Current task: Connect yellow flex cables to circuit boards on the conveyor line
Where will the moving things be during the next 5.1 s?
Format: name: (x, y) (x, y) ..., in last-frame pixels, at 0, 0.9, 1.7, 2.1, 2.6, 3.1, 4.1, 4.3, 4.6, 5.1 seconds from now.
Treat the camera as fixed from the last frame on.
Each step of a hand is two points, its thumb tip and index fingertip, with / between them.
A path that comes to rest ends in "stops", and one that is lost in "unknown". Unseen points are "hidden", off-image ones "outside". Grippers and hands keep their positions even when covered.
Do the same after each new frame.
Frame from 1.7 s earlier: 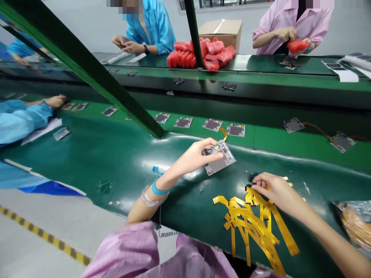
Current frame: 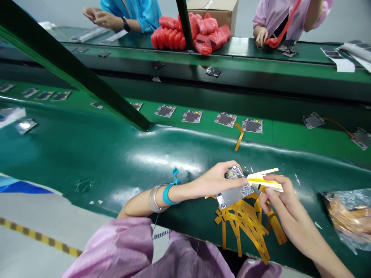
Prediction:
gray circuit board: (235, 189) (233, 197) (230, 199) (230, 192) (241, 178) (222, 116) stops
gray circuit board: (166, 111) (166, 111) (166, 111) (166, 111) (166, 111) (176, 114) (235, 186) (237, 192) (240, 194) (242, 193)
yellow flex cable: (272, 216) (269, 223) (262, 227) (261, 216) (267, 200) (235, 132) stops
yellow flex cable: hidden hidden hidden hidden hidden hidden (264, 197) (263, 198) (271, 217) (262, 198)
left hand: (251, 181)/(241, 179) (248, 198)/(240, 194) (241, 206)/(234, 198) (252, 189)/(242, 187) (196, 123)/(201, 109) (178, 120)/(174, 116) (250, 181)/(242, 179) (257, 185)/(243, 183) (250, 192)/(242, 186) (250, 193)/(243, 189)
right hand: (268, 189)/(263, 181) (250, 199)/(252, 208) (242, 202)/(242, 214) (245, 191)/(240, 193) (255, 182)/(254, 179) (229, 112)/(225, 115) (261, 182)/(265, 184) (266, 184)/(269, 186) (260, 192)/(260, 194) (260, 189)/(261, 186)

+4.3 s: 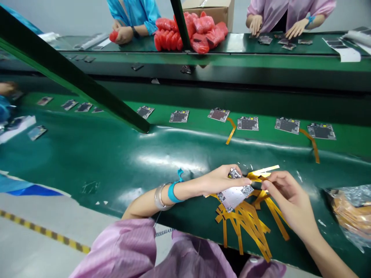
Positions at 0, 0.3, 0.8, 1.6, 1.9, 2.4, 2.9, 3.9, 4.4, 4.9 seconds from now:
gray circuit board: (235, 191) (238, 193) (240, 191) (238, 187) (230, 185) (228, 194) (228, 195) (234, 189) (266, 169) (255, 108)
gray circuit board: (179, 117) (179, 117) (179, 117) (179, 117) (179, 117) (179, 117) (179, 117) (179, 117) (179, 117) (224, 110)
yellow flex cable: (262, 196) (271, 214) (261, 195) (265, 201) (252, 193) (246, 203) (246, 204) (256, 193) (297, 187) (277, 137)
left hand: (255, 182)/(242, 181) (249, 190)/(241, 184) (249, 192)/(241, 187) (245, 192)/(242, 187) (249, 187)/(236, 184) (245, 199)/(238, 197) (245, 201)/(237, 199) (251, 169)/(247, 167) (235, 132)/(239, 113) (220, 117)/(216, 107)
right hand: (265, 182)/(268, 184) (259, 190)/(259, 191) (259, 187)/(260, 184) (252, 192)/(252, 194) (258, 190)/(259, 195) (250, 195)/(256, 208) (247, 198)/(254, 211) (247, 191)/(247, 193) (278, 173)/(272, 176) (270, 107)/(266, 111)

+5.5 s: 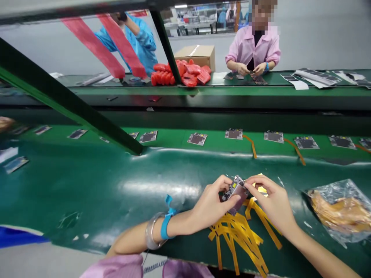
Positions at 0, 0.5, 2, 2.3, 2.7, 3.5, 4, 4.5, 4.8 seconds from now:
gray circuit board: (235, 195) (238, 186) (224, 187) (226, 196) (224, 199) (225, 193) (230, 187) (268, 171) (259, 130)
gray circuit board: (197, 139) (197, 139) (197, 139) (197, 139) (197, 139) (197, 139) (197, 139) (255, 139) (227, 133)
yellow flex cable: hidden hidden (251, 191) (249, 201) (247, 204) (249, 203) (256, 200) (296, 192) (279, 158)
left hand: (239, 196)/(234, 190) (244, 190)/(239, 184) (242, 195)/(233, 194) (245, 208)/(231, 205) (242, 210)/(234, 209) (240, 207)/(227, 205) (247, 187)/(233, 198) (255, 145)/(256, 135) (230, 137)/(227, 136)
right hand: (247, 183)/(247, 186) (254, 180)/(254, 182) (256, 194)/(257, 196) (250, 205)/(255, 212) (250, 213)/(257, 221) (244, 209)/(244, 218) (248, 197)/(242, 195) (281, 179)/(280, 180) (270, 132)/(268, 138)

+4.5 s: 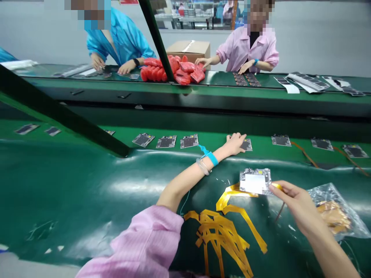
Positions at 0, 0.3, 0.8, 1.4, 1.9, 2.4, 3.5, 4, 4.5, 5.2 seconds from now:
gray circuit board: (255, 181) (249, 138) (228, 144) stops
gray circuit board: (246, 144) (219, 137) (212, 189) (205, 177) (208, 202) (210, 219) (222, 203) (246, 160) (266, 135) (266, 135)
gray circuit board: (166, 142) (166, 142) (166, 142) (166, 142) (166, 142) (166, 142) (166, 142) (217, 145) (193, 134) (210, 201)
yellow flex cable: (281, 202) (267, 166) (246, 156) stops
yellow flex cable: hidden hidden hidden (237, 208) (248, 219) (259, 252) (249, 214) (263, 165) (272, 158) (286, 147)
left hand: (246, 150)/(247, 140) (221, 142)/(219, 140) (216, 195)/(206, 195) (206, 177)/(205, 171) (218, 198)/(206, 198) (216, 221)/(208, 218) (229, 195)/(222, 194) (214, 148)/(216, 140) (194, 140)/(193, 138) (221, 207)/(217, 197)
right hand: (269, 187)/(268, 187) (260, 139)/(259, 144) (222, 184)/(224, 185) (228, 209)/(227, 210) (230, 205)/(235, 211) (220, 225)/(228, 230) (225, 208)/(227, 205) (252, 164)/(253, 164) unknown

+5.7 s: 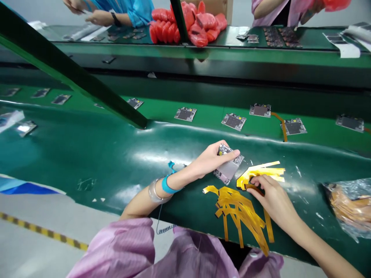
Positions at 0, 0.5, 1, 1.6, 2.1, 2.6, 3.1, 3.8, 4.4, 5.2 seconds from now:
gray circuit board: (229, 164) (231, 180) (232, 187) (229, 188) (228, 184) (266, 168) (243, 110) (252, 116) stops
gray circuit board: (185, 114) (185, 114) (185, 114) (185, 114) (185, 114) (185, 114) (200, 98) (250, 173) (232, 154) (233, 189)
yellow flex cable: (253, 187) (264, 191) (259, 210) (259, 212) (258, 202) (285, 183) (261, 136) (329, 142) stops
yellow flex cable: hidden hidden hidden hidden hidden hidden hidden hidden (255, 196) (264, 212)
left hand: (240, 153)/(227, 155) (249, 182)/(239, 178) (244, 194)/(237, 189) (241, 196)/(234, 191) (246, 185)/(230, 184) (224, 122)/(227, 110) (202, 103)/(198, 101) (254, 173)/(238, 170) (237, 155)/(231, 142) (243, 193)/(236, 190)
right hand: (249, 186)/(252, 187) (258, 185)/(258, 183) (249, 194)/(251, 200) (244, 192)/(247, 200) (250, 179)/(243, 188) (274, 173)/(270, 172) (260, 109)/(258, 113) (260, 165)/(261, 168) (247, 184)/(250, 188) (249, 194)/(257, 207)

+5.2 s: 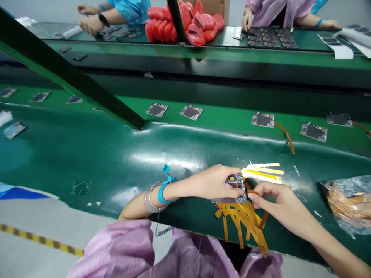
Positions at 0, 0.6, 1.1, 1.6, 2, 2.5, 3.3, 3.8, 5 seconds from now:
gray circuit board: (233, 190) (233, 189) (233, 188) (229, 187) (253, 161) (266, 115) stops
gray circuit board: (191, 112) (191, 112) (191, 112) (191, 112) (191, 112) (224, 117) (252, 171) (241, 159) (234, 188)
yellow flex cable: (264, 212) (263, 214) (263, 214) (257, 201) (288, 177) (291, 162) (297, 135) stops
left hand: (243, 194)/(236, 191) (243, 192)/(236, 189) (240, 193)/(235, 191) (248, 188)/(231, 184) (234, 128)/(236, 117) (220, 125)/(223, 114) (252, 169)/(239, 167) (242, 160)/(229, 159) (246, 192)/(247, 179)
right hand: (249, 194)/(257, 207) (248, 194)/(255, 206) (246, 194)/(251, 206) (245, 193)/(243, 196) (262, 164)/(262, 165) unknown

